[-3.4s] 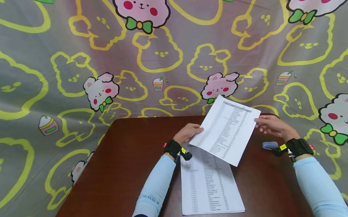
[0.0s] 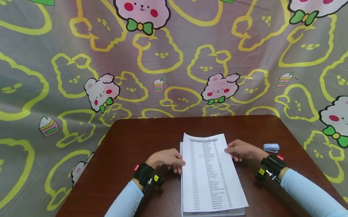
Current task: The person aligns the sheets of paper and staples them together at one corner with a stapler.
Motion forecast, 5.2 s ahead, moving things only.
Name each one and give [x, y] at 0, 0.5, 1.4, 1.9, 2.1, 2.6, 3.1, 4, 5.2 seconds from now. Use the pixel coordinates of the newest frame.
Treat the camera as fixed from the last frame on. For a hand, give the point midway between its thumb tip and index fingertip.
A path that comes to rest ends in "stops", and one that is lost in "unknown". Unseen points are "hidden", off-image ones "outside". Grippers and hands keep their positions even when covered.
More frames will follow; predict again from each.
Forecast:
stack of printed papers: [213, 213] [213, 213] [213, 213] [213, 213] [213, 213] [213, 213] [208, 176] [206, 170] [201, 131]
left hand: [177, 164] [177, 168] [174, 171] [173, 167] [173, 159] [170, 144] [175, 144] [174, 135] [168, 112]
right hand: [215, 151] [215, 155] [215, 156] [216, 155] [217, 151] [216, 140] [212, 141] [212, 140] [219, 114]

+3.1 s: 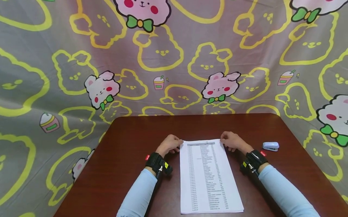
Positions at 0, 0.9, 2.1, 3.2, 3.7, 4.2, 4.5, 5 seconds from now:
stack of printed papers: [207, 174] [205, 167] [201, 128] [200, 127] [200, 126] [200, 129] [201, 133] [202, 156]
left hand: [175, 141] [174, 133] [168, 109] [168, 114] [168, 113] [168, 116] [168, 116] [170, 132]
right hand: [212, 139] [211, 138] [219, 112] [214, 111] [212, 113] [213, 118] [214, 117] [210, 133]

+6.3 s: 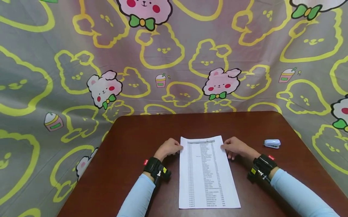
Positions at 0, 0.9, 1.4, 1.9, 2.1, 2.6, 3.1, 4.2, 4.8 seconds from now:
small light blue stapler: [272, 143] [272, 143] [272, 143] [271, 144] [270, 145] [263, 149] [252, 144] [217, 131] [216, 132]
left hand: [174, 148] [178, 133] [212, 134] [233, 143] [241, 149] [246, 153] [239, 146] [207, 133] [203, 133]
right hand: [212, 147] [245, 136] [260, 133] [259, 138] [257, 140] [248, 142] [238, 136] [206, 125] [206, 126]

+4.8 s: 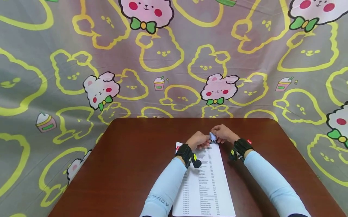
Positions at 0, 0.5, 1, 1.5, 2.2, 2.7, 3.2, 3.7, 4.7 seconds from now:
stack of printed papers: [202, 177] [202, 177] [202, 177] [202, 177] [200, 176] [200, 173] [200, 173] [199, 173] [198, 171]
left hand: [200, 139] [170, 135] [171, 143] [171, 140] [170, 139] [170, 139] [171, 139] stops
right hand: [203, 131] [211, 133] [214, 144] [211, 144] [209, 143] stops

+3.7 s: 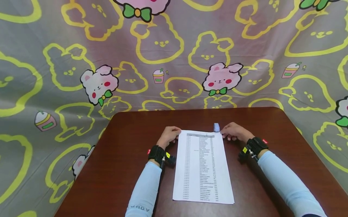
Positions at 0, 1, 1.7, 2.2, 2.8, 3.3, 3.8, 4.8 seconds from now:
left hand: [173, 130] [173, 129] [191, 119] [203, 124] [205, 129] [205, 130] stops
right hand: [212, 133] [212, 133] [212, 125] [210, 126] [210, 128] [210, 130] stops

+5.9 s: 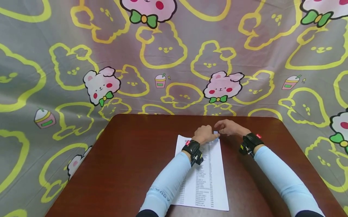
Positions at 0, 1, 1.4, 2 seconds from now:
small light blue stapler: [216, 134] [216, 131] [227, 131] hidden
left hand: [206, 135] [204, 131] [213, 131] unknown
right hand: [209, 129] [209, 131] [219, 132] unknown

